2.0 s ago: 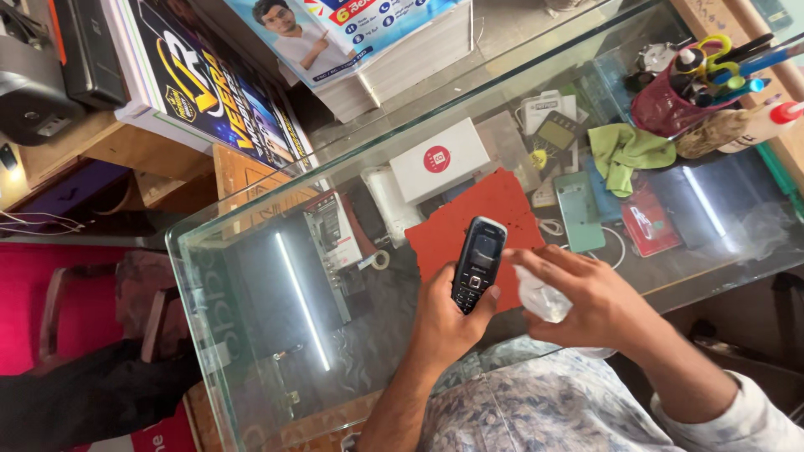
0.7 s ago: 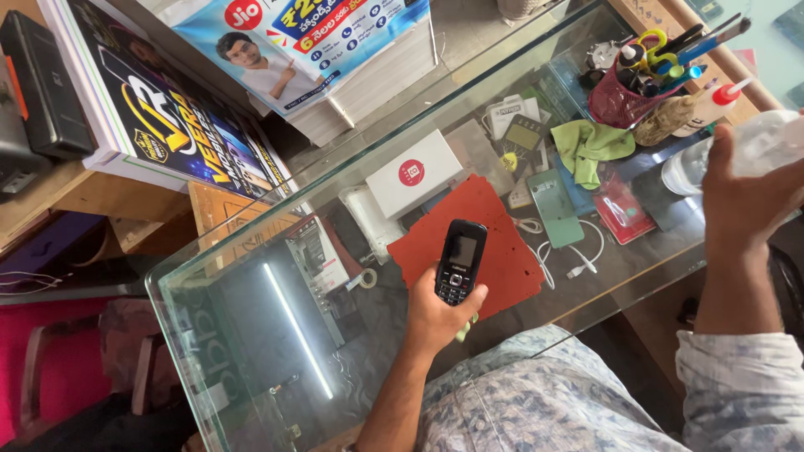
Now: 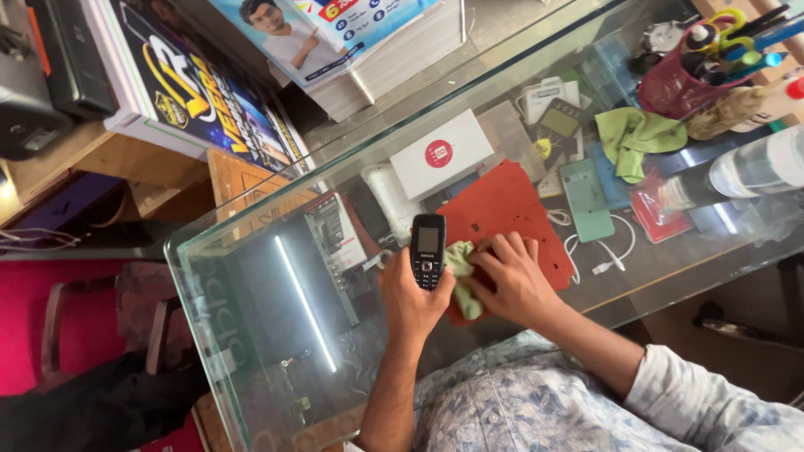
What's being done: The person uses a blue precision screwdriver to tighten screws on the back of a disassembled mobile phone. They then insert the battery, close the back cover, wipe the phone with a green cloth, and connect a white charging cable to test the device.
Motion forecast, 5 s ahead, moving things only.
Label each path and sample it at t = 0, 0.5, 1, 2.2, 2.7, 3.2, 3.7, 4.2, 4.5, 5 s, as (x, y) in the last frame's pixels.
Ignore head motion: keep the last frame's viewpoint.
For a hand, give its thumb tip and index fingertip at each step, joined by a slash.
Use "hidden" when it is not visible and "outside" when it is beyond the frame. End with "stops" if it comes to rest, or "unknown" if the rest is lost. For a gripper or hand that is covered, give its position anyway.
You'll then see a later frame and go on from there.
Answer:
black keypad mobile phone: (427, 251) (479, 256) (486, 241) (483, 270) (484, 263) (476, 272) (479, 262) (484, 267) (484, 276) (485, 281)
small green wiping cloth: (464, 276) (497, 219) (470, 244) (491, 231) (500, 231) (482, 238) (504, 237) (473, 255) (506, 259) (510, 261)
left hand: (451, 269)/(419, 246) (496, 276)/(462, 240) (488, 271)/(466, 235) (498, 286)/(470, 257) (496, 287)/(468, 256) (492, 287)/(466, 258) (490, 286)/(465, 255) (491, 291)/(470, 264) (491, 301)/(469, 268) (497, 307)/(472, 273)
right hand: (473, 282)/(480, 259) (510, 259)/(499, 236) (494, 268)/(470, 244) (514, 265)/(491, 237) (525, 263)/(500, 232) (498, 272)/(477, 239) (511, 272)/(494, 246) (494, 288)/(474, 255) (517, 293)/(499, 268) (506, 297)/(491, 269)

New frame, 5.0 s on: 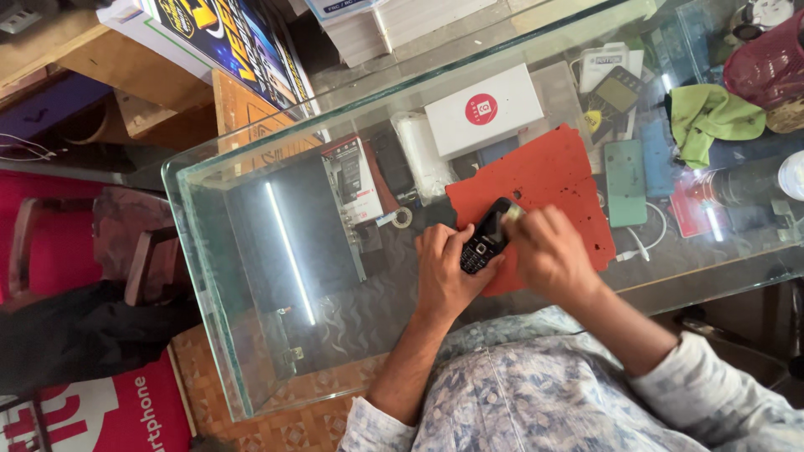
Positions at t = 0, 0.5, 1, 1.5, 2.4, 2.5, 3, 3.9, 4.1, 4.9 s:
black keypad mobile phone: (486, 237) (487, 231) (476, 239) (479, 234) (484, 218) (475, 232) (480, 224) (484, 223) (475, 230) (485, 212)
small green wiping cloth: (511, 215) (478, 237) (481, 213) (489, 203) (472, 228) (483, 205) (500, 220) (508, 200) (477, 207) (472, 219)
left hand: (500, 262)/(472, 232) (489, 258)/(467, 229) (494, 255)/(456, 213) (496, 253)/(454, 211) (489, 244)/(450, 211) (490, 245)/(448, 212) (488, 247)/(449, 215) (494, 245)/(455, 214) stops
right hand: (510, 252)/(492, 226) (492, 262)/(475, 236) (500, 243)/(481, 218) (493, 245)/(478, 214) (490, 257)/(474, 226) (494, 245)/(477, 214) (512, 257)/(488, 232) (510, 234)/(491, 208) (497, 243)/(479, 211) (487, 247)/(472, 214)

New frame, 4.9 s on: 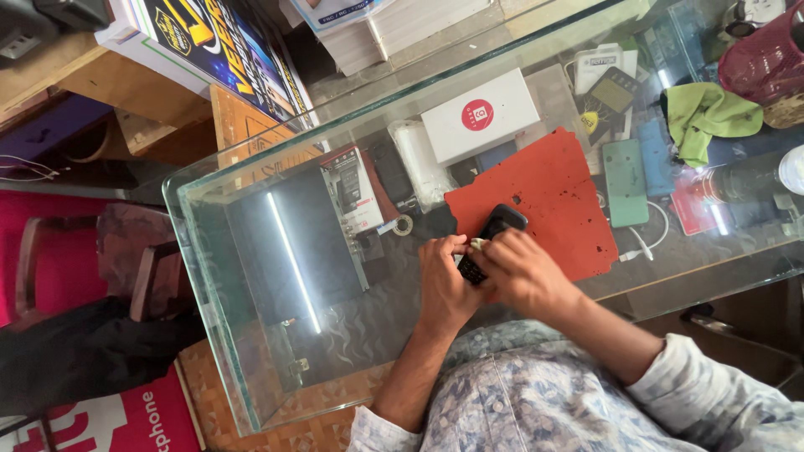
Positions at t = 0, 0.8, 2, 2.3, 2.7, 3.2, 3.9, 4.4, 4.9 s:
black keypad mobile phone: (492, 236) (498, 244) (476, 283) (485, 279) (492, 273) (481, 244) (434, 323) outside (198, 406)
small green wiping cloth: (477, 244) (493, 246) (498, 244) (494, 228) (506, 206) (500, 192) (582, 146) (517, 149) (454, 152)
left hand: (497, 266)/(463, 233) (501, 270)/(469, 241) (490, 306)/(463, 266) (502, 300)/(479, 266) (505, 294)/(484, 255) (497, 264)/(471, 223) (455, 353)/(413, 307) outside (221, 433)/(208, 386)
right hand: (494, 272)/(477, 239) (506, 285)/(488, 255) (518, 300)/(509, 288) (509, 291)/(500, 274) (523, 269)/(508, 247) (508, 245)/(490, 226) (560, 196)/(552, 185) (628, 179)/(623, 167) unknown

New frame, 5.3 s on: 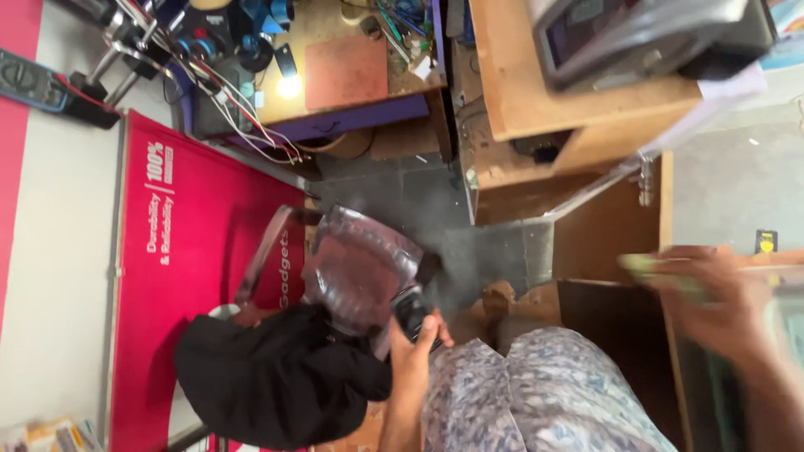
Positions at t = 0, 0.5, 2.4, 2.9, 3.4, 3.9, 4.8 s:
black keypad mobile phone: (412, 314) (344, 226) hidden (333, 172) (323, 158) (321, 154) (334, 177)
small green wiping cloth: (653, 271) (481, 227) (396, 48) stops
black phone back cover: (285, 60) (285, 60) (285, 60) (285, 60) (278, 94) (295, 117) (303, 156)
left hand: (433, 318)/(431, 311) (361, 223)/(359, 227) (329, 160)/(345, 164) (318, 168)/(342, 163) (318, 155)/(326, 150) (324, 156)/(320, 147) (344, 187)/(347, 177)
right hand: (662, 291)/(663, 271) (476, 194)/(473, 186) (469, 186)/(480, 197) (353, 130)/(357, 123) (325, 113)/(331, 110) (337, 141)/(339, 147) (328, 164)/(328, 168)

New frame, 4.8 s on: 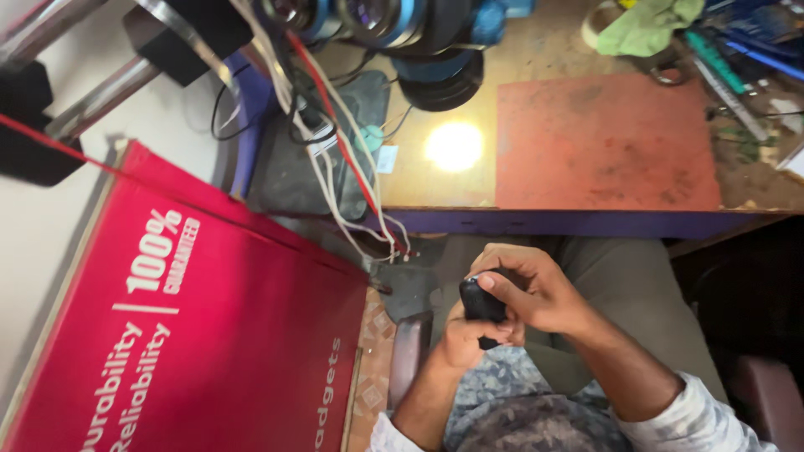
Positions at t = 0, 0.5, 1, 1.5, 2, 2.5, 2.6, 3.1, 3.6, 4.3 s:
black keypad mobile phone: (484, 305) (343, 260) (360, 261) (406, 312) (417, 306) (463, 241) (467, 238) (456, 234) (455, 236) (468, 222)
black phone back cover: (484, 300) (343, 260) (359, 260) (405, 313) (415, 307) hidden hidden hidden hidden hidden
white charging cable: (358, 226) (358, 226) (358, 222) (433, 293) (473, 258) (525, 259) (527, 259) (526, 257) (533, 266) (523, 294)
left hand: (498, 328)/(506, 302) (357, 268)/(352, 252) (375, 273)/(362, 244) (411, 326)/(416, 299) (422, 291)/(426, 263) (446, 222)/(462, 206) (450, 219)/(464, 201) (446, 217)/(439, 193) (458, 229)/(415, 189) (494, 249)/(415, 171)
right hand: (486, 279)/(478, 283) (467, 278)/(461, 250) (441, 320)/(435, 314) (480, 268)/(460, 259) (568, 278)/(545, 253) (507, 299)/(521, 278) (506, 295)/(524, 277) (503, 294)/(513, 277) (508, 296)/(528, 286) (501, 285)/(519, 274)

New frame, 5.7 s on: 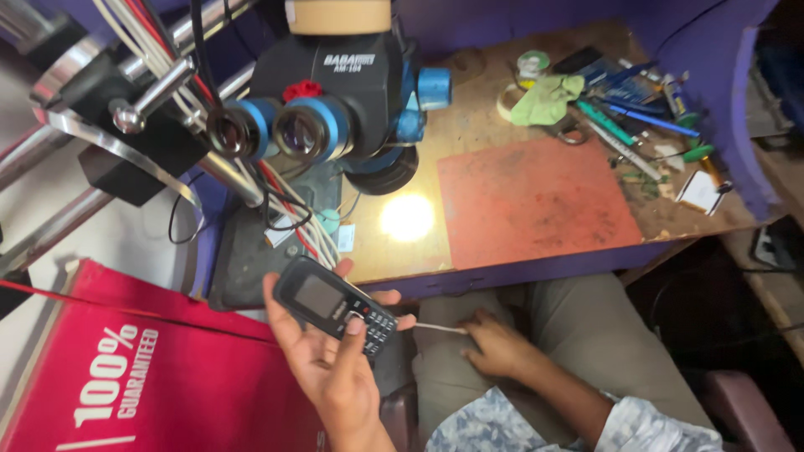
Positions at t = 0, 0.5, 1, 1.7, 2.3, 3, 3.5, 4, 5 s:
black keypad mobile phone: (335, 308) (286, 309) (357, 294) (315, 361) (291, 365) (296, 356) (335, 322) (417, 309) (419, 304)
white charging cable: (437, 328) (419, 316) (410, 342) (442, 374) (426, 395) (447, 325) (454, 357) hidden hidden
red charging cable: (299, 232) (299, 232) (299, 232) (389, 378) (373, 352) (433, 327) (434, 345) (468, 357) (484, 364)
bunch of white cables: (314, 236) (314, 236) (328, 238) (312, 295) (275, 297) (283, 280) (288, 240) stops
left hand: (358, 323)/(274, 273) (303, 289)/(281, 285) (381, 292)/(376, 282) (307, 385)/(336, 360) (282, 396)/(311, 357) (293, 380)/(317, 351) (352, 322)/(297, 272) (407, 295)/(403, 269) (431, 303)/(374, 259)
right hand: (466, 354)/(457, 326) (464, 315)/(467, 309) (438, 364)/(439, 364) (497, 286)/(486, 291) (480, 323)/(472, 358) (512, 297)/(528, 259) (519, 322)/(502, 296) (464, 360)/(462, 337) (477, 361)/(475, 331)

